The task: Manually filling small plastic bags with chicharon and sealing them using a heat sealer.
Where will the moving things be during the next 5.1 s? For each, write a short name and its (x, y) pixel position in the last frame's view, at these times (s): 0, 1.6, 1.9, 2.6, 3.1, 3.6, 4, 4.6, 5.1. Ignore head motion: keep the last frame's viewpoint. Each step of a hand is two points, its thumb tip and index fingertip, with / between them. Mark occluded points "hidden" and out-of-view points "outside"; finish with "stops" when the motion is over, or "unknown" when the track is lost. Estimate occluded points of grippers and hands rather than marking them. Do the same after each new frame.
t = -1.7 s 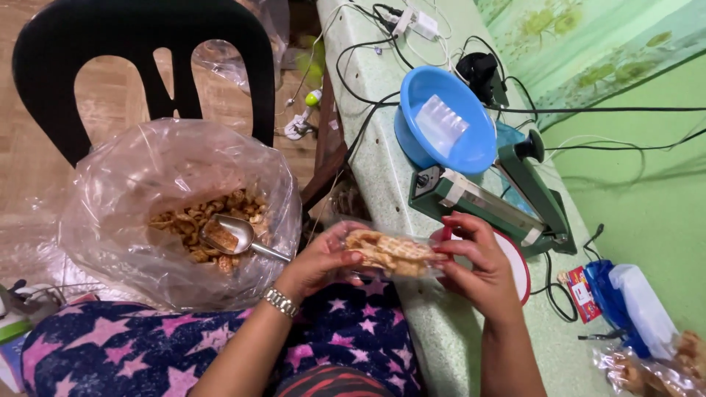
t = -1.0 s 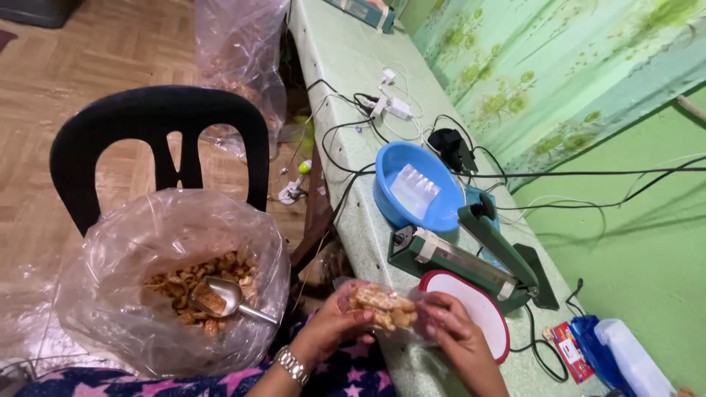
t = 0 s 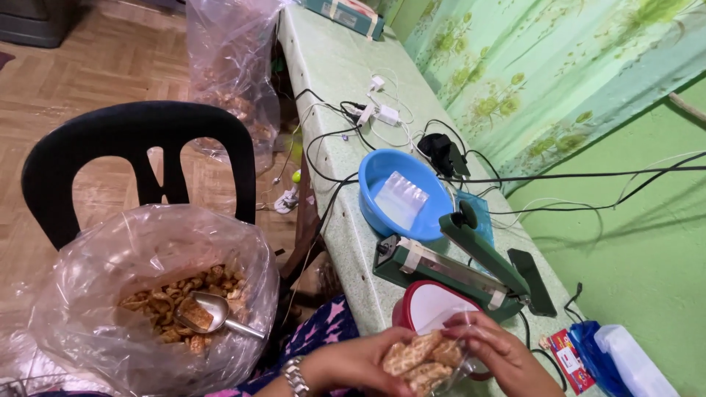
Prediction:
small clear bag filled with chicharon: (425, 361) (482, 305) (488, 309) (483, 310) (480, 301) (481, 301) (469, 304) (449, 300) (477, 313)
left hand: (405, 396)/(423, 347) (491, 290)/(494, 268) (500, 292)/(501, 284) (481, 295)/(493, 286) (470, 277)/(483, 276) (476, 279)/(486, 277) (456, 258)/(455, 262) (438, 299)/(440, 248) (501, 308)/(488, 273)
right hand: (468, 339)/(441, 338) (510, 307)/(515, 299) (503, 313)/(505, 304) (498, 316)/(507, 310) (512, 302)/(514, 297) (511, 299)/(512, 291) (514, 287)/(512, 288) (473, 268)/(469, 270) (514, 298)/(511, 299)

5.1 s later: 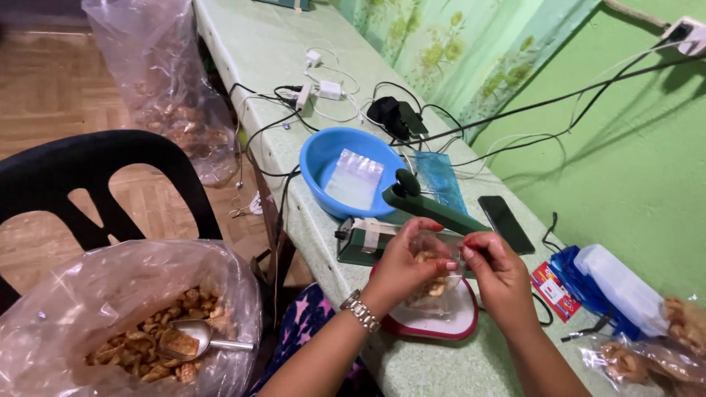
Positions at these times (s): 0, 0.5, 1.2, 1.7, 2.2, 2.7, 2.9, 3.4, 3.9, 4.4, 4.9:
small clear bag filled with chicharon: (434, 276) (430, 275) (425, 275) (386, 255) (414, 272) (416, 278) (417, 278) (420, 275) (417, 261) (419, 265) (423, 272)
green heat sealer with lever arm: (419, 234) (419, 234) (419, 234) (419, 234) (419, 234) (419, 234) (419, 234) (411, 217) (401, 201) (402, 208) (419, 220)
left hand: (454, 265)/(438, 233) (441, 268)/(431, 227) (409, 232)/(403, 221) (328, 233)/(315, 221) (370, 224)/(371, 208) (383, 215)/(390, 206) (384, 215)/(388, 206) (426, 174)/(409, 187) (424, 163)/(404, 187) (423, 163)/(405, 189) (454, 144)/(437, 159)
right hand: (466, 252)/(464, 253) (474, 256)/(473, 253) (472, 252)/(473, 250) (371, 190)/(374, 195) (421, 205)/(413, 208) (429, 225)/(420, 227) (422, 218)/(418, 223) (421, 211)/(416, 219) (419, 206)/(418, 218) (421, 203)/(419, 214) (428, 204)/(423, 203)

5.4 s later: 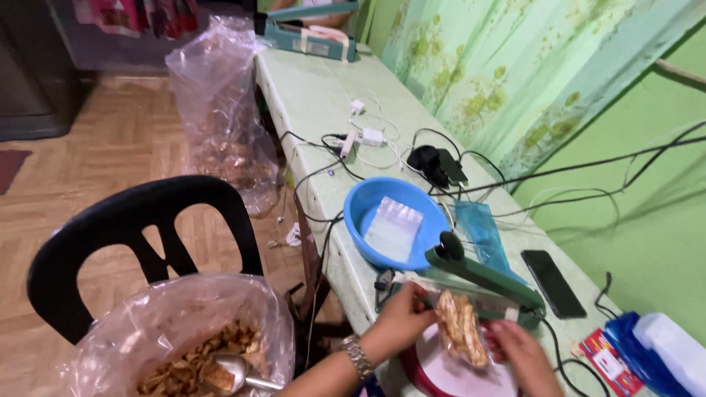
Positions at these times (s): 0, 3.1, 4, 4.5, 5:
small clear plastic bag: hidden (412, 226) (373, 380) (374, 369) (367, 359)
left hand: (437, 312)/(426, 298) (392, 252)/(395, 229) (339, 385)/(343, 357) (333, 350)/(330, 321) (329, 341)/(318, 315)
right hand: (496, 327)/(486, 323) (643, 358)/(638, 338) (380, 384)/(378, 330) (405, 358)/(406, 326) (398, 344)/(400, 315)

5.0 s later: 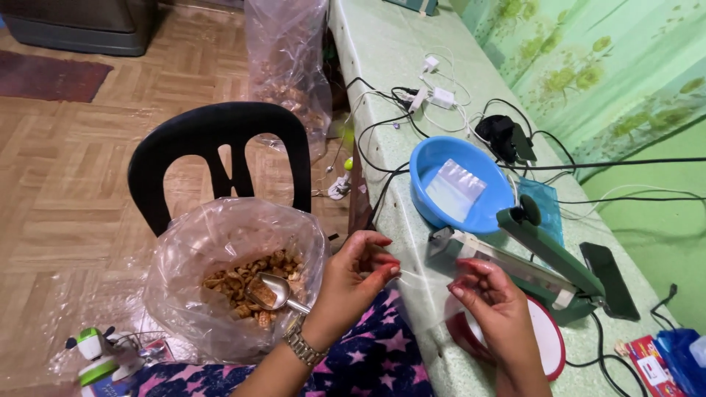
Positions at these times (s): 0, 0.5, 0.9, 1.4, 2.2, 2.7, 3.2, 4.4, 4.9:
small clear plastic bag: (427, 296) (432, 282) (449, 282) (449, 281) (454, 281) (451, 276) (455, 276) (452, 273) (439, 280)
left hand: (397, 270)/(391, 245) (401, 264)/(395, 246) (417, 273)/(412, 254) (416, 275)/(411, 255) (419, 275)/(415, 257) (418, 273)/(414, 255) (427, 273)/(420, 258) (420, 271)/(416, 255) (414, 280)/(407, 261)
right hand: (455, 291)/(461, 266) (461, 285)/(468, 257) (475, 287)/(488, 259) (466, 288)/(476, 261) (471, 289)/(481, 261) (466, 287)/(474, 261) (469, 288)/(477, 264) (464, 287)/(469, 263) (459, 293)/(465, 268)

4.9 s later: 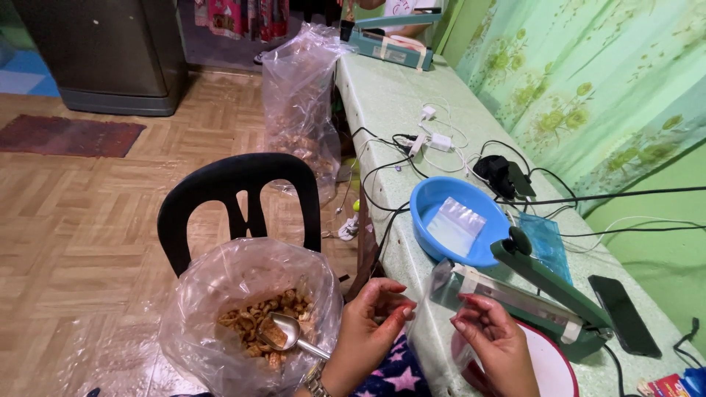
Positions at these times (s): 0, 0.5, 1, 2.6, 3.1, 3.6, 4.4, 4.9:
small clear plastic bag: (437, 311) (409, 342) (404, 362) hidden hidden hidden (202, 384) (187, 381)
metal scoop: (282, 332) (282, 332) (282, 332) (282, 332) (288, 328) (292, 324) (286, 314) (283, 329)
left hand: (410, 309)/(403, 292) (385, 339)/(391, 320) (385, 354)/(367, 352) unknown
right hand: (458, 325)/(463, 300) (441, 355)/(432, 329) (438, 384)/(426, 358) unknown

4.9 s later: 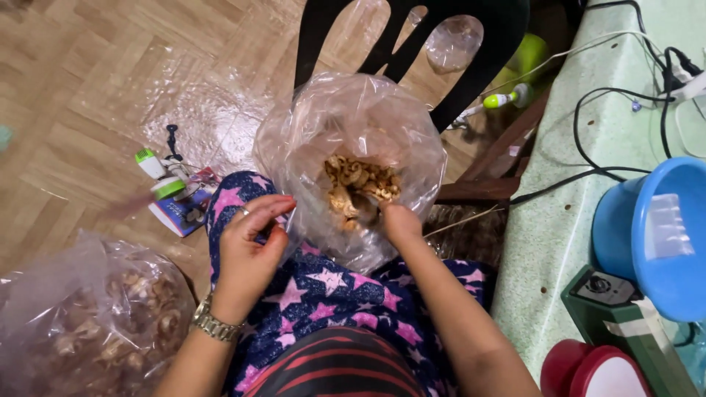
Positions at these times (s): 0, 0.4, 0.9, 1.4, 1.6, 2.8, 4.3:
small clear plastic bag: (296, 229) (298, 232) (301, 236) (346, 233) (367, 235) (375, 226) (372, 214)
metal scoop: (370, 198) (359, 215) (350, 205) (369, 197) (388, 202) (398, 208) hidden
scoopful of chicharon pieces: hidden hidden hidden (365, 188) (385, 191) (391, 203) (381, 186)
left hand: (280, 227)/(294, 205) (280, 231)/(293, 209) (284, 233)/(291, 207) (326, 219)/(344, 191) (357, 206)/(371, 181) (366, 204)/(375, 188) (365, 197)/(375, 171)
right hand: (386, 217)/(382, 216) (375, 233)/(375, 220) (353, 225)/(355, 213) (377, 226)/(384, 213) (394, 230)/(400, 217) (419, 228)/(419, 216) (394, 198)/(400, 175)

